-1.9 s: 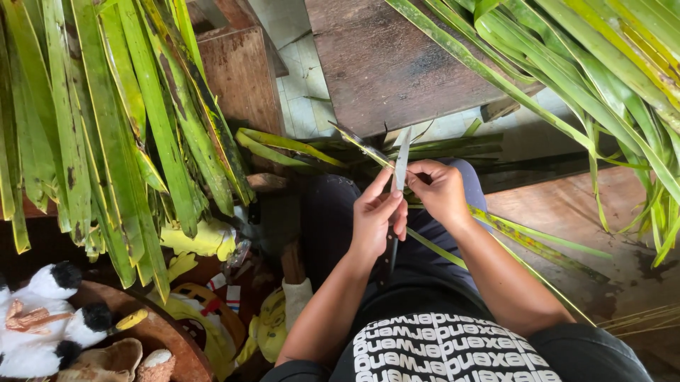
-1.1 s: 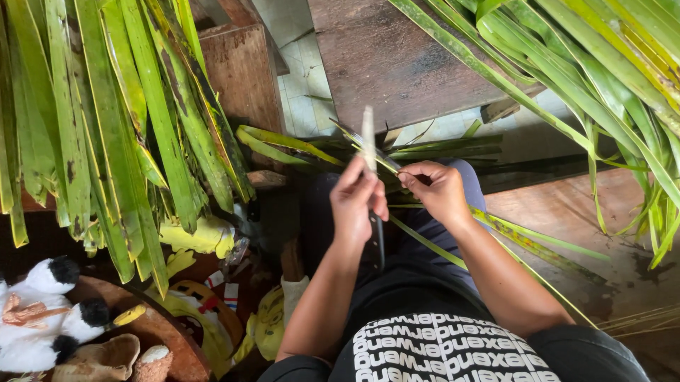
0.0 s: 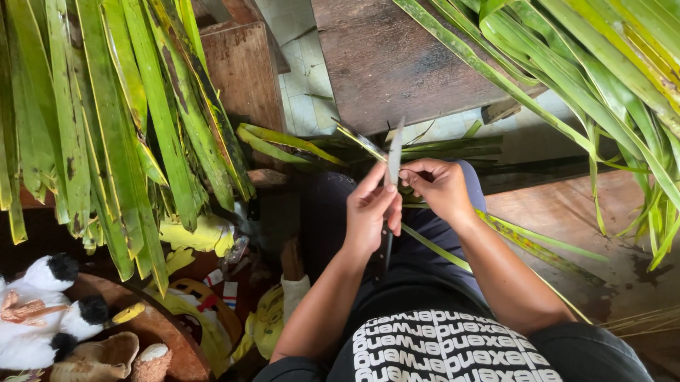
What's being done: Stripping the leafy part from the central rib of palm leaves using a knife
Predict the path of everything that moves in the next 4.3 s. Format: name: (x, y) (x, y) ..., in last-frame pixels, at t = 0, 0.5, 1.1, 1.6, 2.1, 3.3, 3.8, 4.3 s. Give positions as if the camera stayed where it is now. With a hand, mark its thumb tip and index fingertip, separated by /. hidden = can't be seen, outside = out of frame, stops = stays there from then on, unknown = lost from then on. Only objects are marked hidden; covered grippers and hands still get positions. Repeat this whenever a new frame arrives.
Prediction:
black-handled knife: (391, 189) (382, 184) (398, 184) (407, 186) (408, 186) (405, 188) (406, 187) (407, 179)
thin palm leaf rib: (425, 180) (408, 164) (424, 165) (431, 154) (429, 154) (427, 159) (429, 159) (430, 152)
left hand: (393, 188)/(383, 156) (378, 175)/(370, 159) (393, 180)/(398, 174) (374, 173)/(366, 194) (366, 182)/(379, 177) unknown
right hand: (407, 175)/(402, 169) (407, 170)/(404, 170) (403, 168)/(407, 175) (412, 160)/(415, 167) (411, 162)/(415, 169) (408, 167)/(413, 173) (408, 168)/(414, 175) (410, 162)/(414, 170)

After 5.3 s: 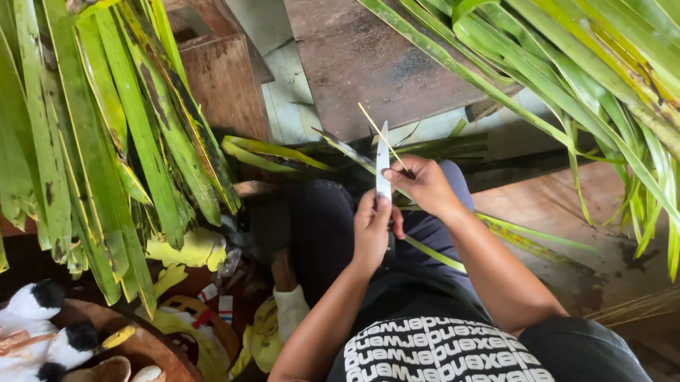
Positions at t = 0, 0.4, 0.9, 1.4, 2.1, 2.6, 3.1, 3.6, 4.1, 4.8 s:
black-handled knife: (384, 187) (381, 190) (386, 198) (354, 188) (353, 187) (367, 191) (372, 193) (370, 191) (369, 192) (336, 185)
thin palm leaf rib: (406, 170) (401, 165) (406, 189) (402, 192) (407, 190) (408, 190) (407, 188) (404, 187) stops
left hand: (385, 200)/(392, 191) (377, 201)/(375, 180) (386, 201)/(380, 168) (358, 189)/(346, 160) (355, 186)/(338, 155) (370, 194)/(356, 161) (369, 192)/(357, 162) (371, 195)/(356, 164) (371, 195)/(359, 163) (338, 184)/(319, 159)
right hand: (387, 179)/(389, 182) (398, 167)/(389, 177) (393, 191)/(393, 204) (389, 189)/(389, 203) (391, 186)/(385, 185) stops

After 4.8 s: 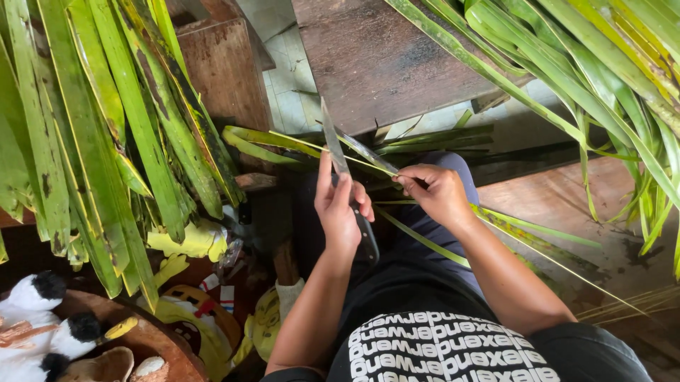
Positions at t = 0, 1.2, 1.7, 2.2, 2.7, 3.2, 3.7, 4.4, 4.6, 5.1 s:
black-handled knife: (345, 178) (390, 191) (384, 183) (384, 188) (387, 190) (390, 190) (367, 183) (383, 188) (342, 180) (397, 197)
left hand: (348, 177)/(328, 151) (386, 191)/(376, 160) (380, 184)/(369, 155) (384, 190)/(373, 161) (391, 193)/(381, 161) (389, 191)/(379, 160) (365, 182)/(355, 156) (379, 187)/(364, 156) (344, 174)/(321, 147) (396, 197)/(386, 161)

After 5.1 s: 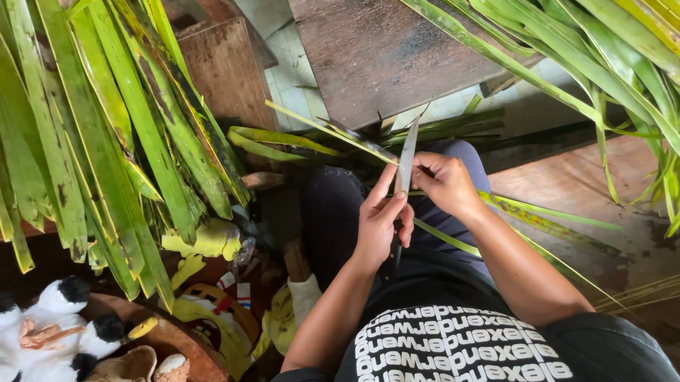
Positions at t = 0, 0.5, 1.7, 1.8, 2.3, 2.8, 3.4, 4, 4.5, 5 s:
black-handled knife: (401, 193) (377, 181) (389, 190) (368, 179) (376, 184) (395, 193) (374, 179) (370, 180) (392, 198) (385, 197)
thin palm leaf rib: (421, 177) (417, 178) (417, 178) (416, 180) (415, 178) (413, 176) (407, 176) (408, 177) (410, 176) (406, 172)
left hand: (399, 193)/(388, 157) (379, 183)/(366, 151) (387, 189)/(378, 157) (371, 180)/(359, 150) (374, 184)/(353, 154) (393, 192)/(380, 157) (377, 180)/(364, 148) (372, 180)/(363, 153) (393, 193)/(382, 158) (385, 189)/(378, 153)

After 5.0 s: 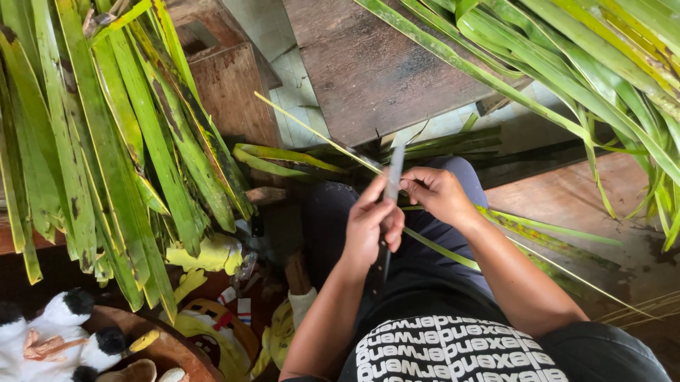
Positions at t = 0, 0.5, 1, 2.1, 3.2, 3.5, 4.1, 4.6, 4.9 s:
black-handled knife: (389, 209) (377, 205) (382, 204) (374, 198) (382, 206) (373, 202) (377, 206) (391, 207) (374, 201)
left hand: (389, 202)/(382, 167) (379, 198)/(367, 165) (383, 198)/(372, 166) (375, 194)/(363, 165) (378, 195)/(369, 166) (370, 192)/(358, 165) (376, 198)/(361, 170) (389, 199)/(377, 169) (373, 194)/(358, 164)

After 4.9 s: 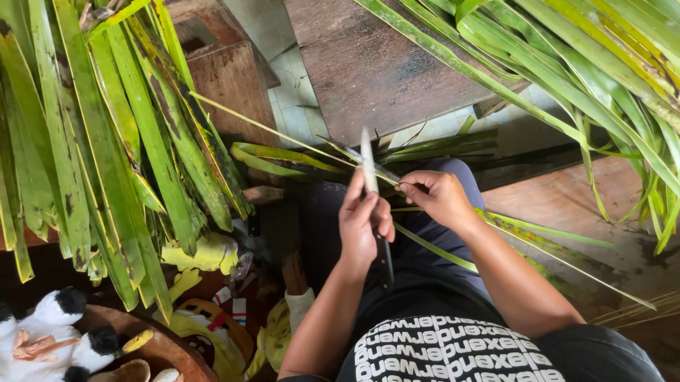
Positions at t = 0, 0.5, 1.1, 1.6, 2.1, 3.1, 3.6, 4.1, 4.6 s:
black-handled knife: (374, 202) (393, 212) (350, 198) (387, 210) (398, 216) (357, 201) (385, 210) (397, 216) (378, 206)
left hand: (373, 195)/(358, 164) (391, 201)/(381, 168) (350, 190)/(322, 165) (388, 202)/(376, 169) (398, 207)/(389, 174) (360, 190)/(344, 164) (384, 201)/(370, 170) (396, 205)/(385, 172) (378, 197)/(363, 166)

